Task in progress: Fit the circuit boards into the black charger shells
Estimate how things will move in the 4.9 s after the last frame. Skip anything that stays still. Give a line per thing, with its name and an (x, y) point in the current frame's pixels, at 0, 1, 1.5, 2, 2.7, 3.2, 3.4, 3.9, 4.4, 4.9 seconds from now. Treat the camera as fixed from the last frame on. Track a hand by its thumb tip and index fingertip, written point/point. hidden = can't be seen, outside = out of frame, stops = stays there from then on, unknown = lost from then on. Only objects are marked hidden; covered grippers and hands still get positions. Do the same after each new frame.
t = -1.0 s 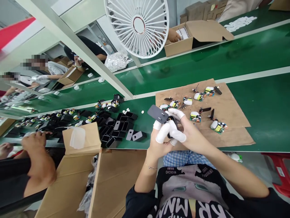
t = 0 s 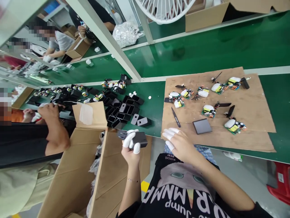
black charger shell with circuit board inside: (138, 140) (141, 128) (146, 126) (152, 127) (165, 131) (168, 132) (168, 137) (163, 129) (165, 131) (168, 136)
left hand: (139, 143)/(135, 134) (152, 130)/(147, 122) (151, 129)/(147, 122) unknown
right hand: (169, 141)/(163, 135) (185, 150)/(178, 145) (186, 149)/(179, 143) (190, 148)/(182, 143) (169, 138)/(179, 115) (173, 132)/(172, 115) (174, 136)/(167, 121) (172, 138)/(168, 119) (172, 136)/(164, 127) (170, 135)/(163, 133)

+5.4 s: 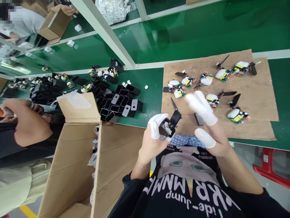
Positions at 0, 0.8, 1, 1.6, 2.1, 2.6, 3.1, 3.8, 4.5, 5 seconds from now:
black charger shell with circuit board inside: (166, 128) (173, 134) (167, 131) (167, 126) (161, 128) (163, 129) (162, 130) (166, 130) (166, 108) (186, 30)
left hand: (171, 131)/(167, 116) (174, 135)/(173, 119) (170, 133)/(168, 117) (169, 130)/(167, 115) (173, 129)/(164, 114) (173, 130)/(147, 112) (161, 128)/(150, 108) (150, 122)/(165, 114) (174, 126)/(164, 109) (161, 116)/(147, 104)
right hand: (192, 127)/(188, 105) (186, 109)/(188, 113) (184, 105)/(183, 110) (173, 118)/(174, 121) (174, 110)/(171, 116) (171, 122)/(166, 119) (180, 108)/(175, 106) (170, 131)/(167, 117) (169, 118)/(162, 110) (190, 37)/(186, 42)

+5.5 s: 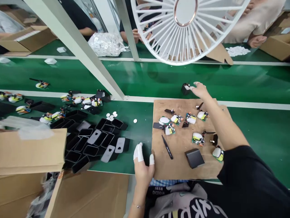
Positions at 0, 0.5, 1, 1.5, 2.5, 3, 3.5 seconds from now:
black charger shell with circuit board inside: (196, 102) (214, 106) stops
black charger shell: (122, 145) (122, 145) (122, 145) (122, 145) (162, 177) (173, 170) (179, 209)
circuit board with white pad and black end cap: (191, 119) (194, 119) (190, 159) (210, 161) (205, 184) (199, 177) hidden
left hand: (150, 156)/(139, 146) (151, 157)/(142, 146) (190, 169)/(198, 167) (151, 177)/(149, 159) (172, 202)/(154, 164) (164, 174)/(171, 164) (168, 191)/(184, 193)

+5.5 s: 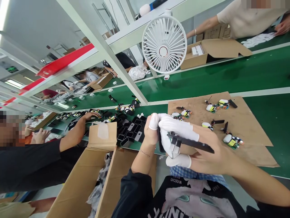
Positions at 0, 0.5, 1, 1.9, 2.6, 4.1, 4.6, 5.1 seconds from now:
black charger shell: hidden hidden (164, 135) (165, 144) (159, 146) hidden (164, 146) (159, 138)
circuit board with white pad and black end cap: (169, 142) (171, 143) (169, 140) (187, 142) (172, 151) (179, 149) (175, 151) (160, 139)
right hand: (170, 158)/(158, 138) (171, 159)/(162, 140) (169, 147)/(161, 117) (188, 161)/(183, 126) (176, 169)/(169, 139) (181, 160)/(173, 133) (179, 154)/(167, 137) (171, 123)/(168, 106)

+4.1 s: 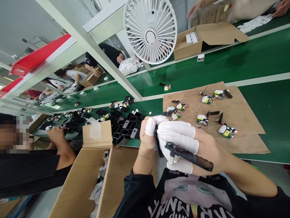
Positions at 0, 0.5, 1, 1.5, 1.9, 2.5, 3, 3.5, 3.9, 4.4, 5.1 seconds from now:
black charger shell: hidden (157, 144) (154, 135) (151, 129) (159, 134) (162, 141) (145, 140) (148, 135) (149, 135) (149, 136) (165, 135)
circuit board with white pad and black end cap: (169, 151) (165, 151) (155, 136) (149, 125) (158, 133) hidden hidden hidden hidden hidden hidden
circuit board with white pad and yellow transformer: (167, 87) (167, 87) (167, 87) (180, 82) (188, 100) stops
right hand: (173, 160)/(160, 135) (171, 153)/(155, 138) (165, 118)/(161, 100) (180, 87)/(183, 84) (180, 123)/(176, 107) (170, 148)/(167, 139) (170, 166)/(165, 152) (181, 160)/(175, 148) (183, 158)/(175, 147) (186, 157)/(178, 147) (168, 152)/(173, 125)

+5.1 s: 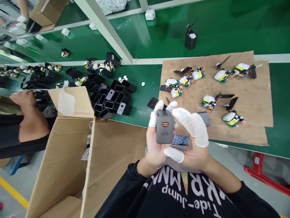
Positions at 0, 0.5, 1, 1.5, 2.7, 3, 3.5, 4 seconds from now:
black charger shell: (164, 127) (159, 122) (136, 112) (149, 115) (181, 131) (176, 133) (173, 133) (183, 121)
circuit board with white pad and black end cap: hidden hidden hidden hidden (185, 134) (175, 134) (172, 134) hidden
right hand: (165, 149)/(183, 115) (172, 139)/(179, 115) (188, 135)/(195, 116) (164, 136)/(170, 115) (190, 133)/(178, 116) (179, 129)/(174, 119) (179, 127)/(173, 120) (184, 115)/(180, 106)

